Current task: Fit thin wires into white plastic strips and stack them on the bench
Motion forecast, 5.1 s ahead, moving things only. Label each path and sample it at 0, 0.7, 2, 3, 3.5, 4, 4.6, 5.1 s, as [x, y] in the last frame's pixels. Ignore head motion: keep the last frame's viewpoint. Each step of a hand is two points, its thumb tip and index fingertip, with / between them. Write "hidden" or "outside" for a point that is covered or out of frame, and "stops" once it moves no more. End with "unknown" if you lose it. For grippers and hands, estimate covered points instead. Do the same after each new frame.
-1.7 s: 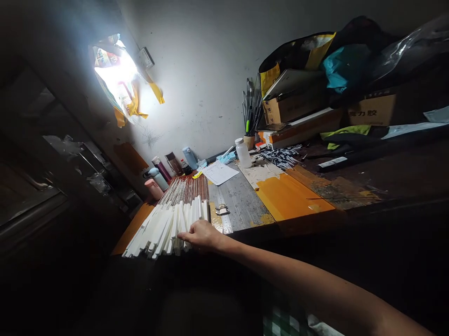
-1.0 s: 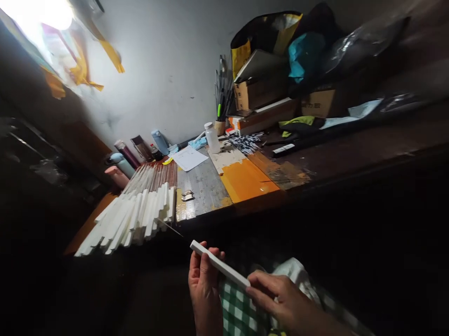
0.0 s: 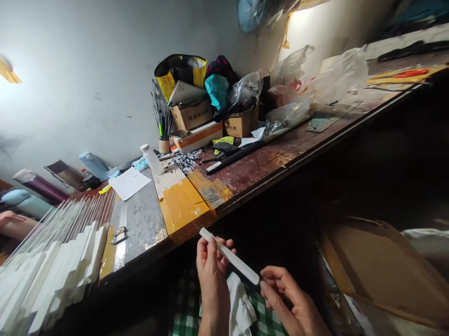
white plastic strip: [229, 256] [230, 242] [227, 245] [229, 245] [222, 240] [224, 242] [231, 252] [230, 248]
thin wire: [185, 216] [186, 206] [185, 207] [187, 205] [184, 203] [184, 205] [189, 208] [188, 206]
left hand: [211, 237]/[213, 238] [215, 219]/[218, 223] [213, 226]/[217, 224] [215, 226]/[219, 223] [210, 223]/[214, 222] [211, 225]/[215, 225] [217, 233]/[222, 232] [213, 228]/[220, 227]
right hand: [263, 283]/[260, 279] [254, 264]/[250, 256] [249, 270]/[246, 270] [252, 266]/[249, 269] [244, 264]/[242, 262] [245, 266]/[241, 263] [254, 275]/[255, 291] [251, 267]/[253, 289]

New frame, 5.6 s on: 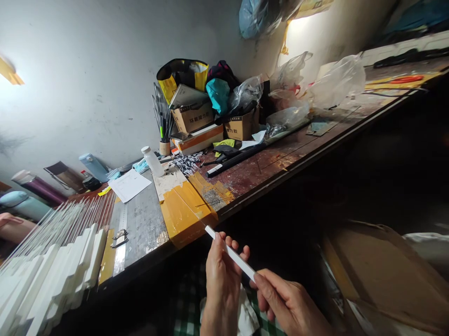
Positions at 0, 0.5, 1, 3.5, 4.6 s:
white plastic strip: [232, 254] [234, 257] [230, 253] [221, 273] [242, 294]
thin wire: [191, 210] [192, 210] [189, 209] [210, 216] [272, 213]
left hand: [219, 234]/[224, 235] [218, 230]/[226, 233] [214, 228]/[220, 231] [219, 247]/[231, 249] [245, 286]/[251, 293]

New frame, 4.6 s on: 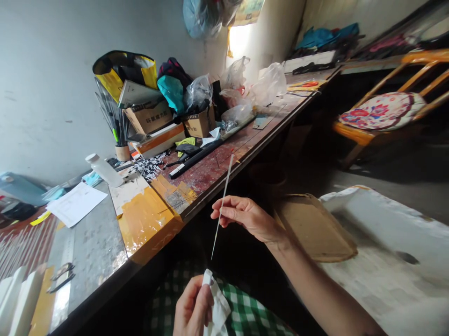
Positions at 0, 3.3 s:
white plastic strip: [206, 291] [197, 252]
thin wire: [222, 206] [152, 219]
left hand: [207, 283]/[214, 286] [177, 239]/[181, 231]

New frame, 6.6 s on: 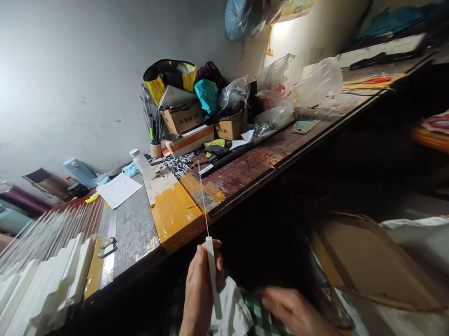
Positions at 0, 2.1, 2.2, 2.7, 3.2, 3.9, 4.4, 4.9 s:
white plastic strip: [213, 277] [199, 285] [198, 290] [188, 288] [185, 303] [180, 281] [179, 276] hidden
thin wire: [203, 200] [173, 227] [178, 227] [178, 222] [182, 227] [201, 226] [184, 228] [211, 243]
left hand: [204, 244]/[219, 243] [188, 259]/[191, 259] [189, 259]/[190, 256] [182, 269]/[190, 263] [178, 274]/[195, 278] [187, 276]/[182, 279] [183, 276]/[176, 274] unknown
right hand: [261, 279]/[250, 281] [244, 310]/[248, 328] [234, 253]/[234, 267] [205, 200]/[201, 204] [207, 256]/[194, 262] [213, 275]/[205, 283] [212, 201]/[203, 206] [210, 261]/[198, 258]

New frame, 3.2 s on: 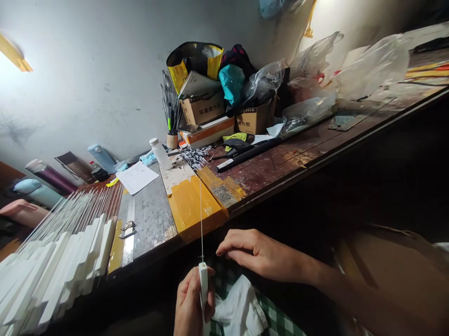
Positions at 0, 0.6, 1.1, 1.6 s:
white plastic strip: [205, 297] [200, 274] [198, 269] hidden
thin wire: [201, 220] [222, 222] [203, 222] [233, 241]
left hand: [198, 267]/[214, 273] [208, 270]/[201, 272] [203, 269]/[194, 266] unknown
right hand: [230, 254]/[216, 258] [236, 274]/[227, 280] [233, 198]/[223, 202] [233, 260]/[219, 254]

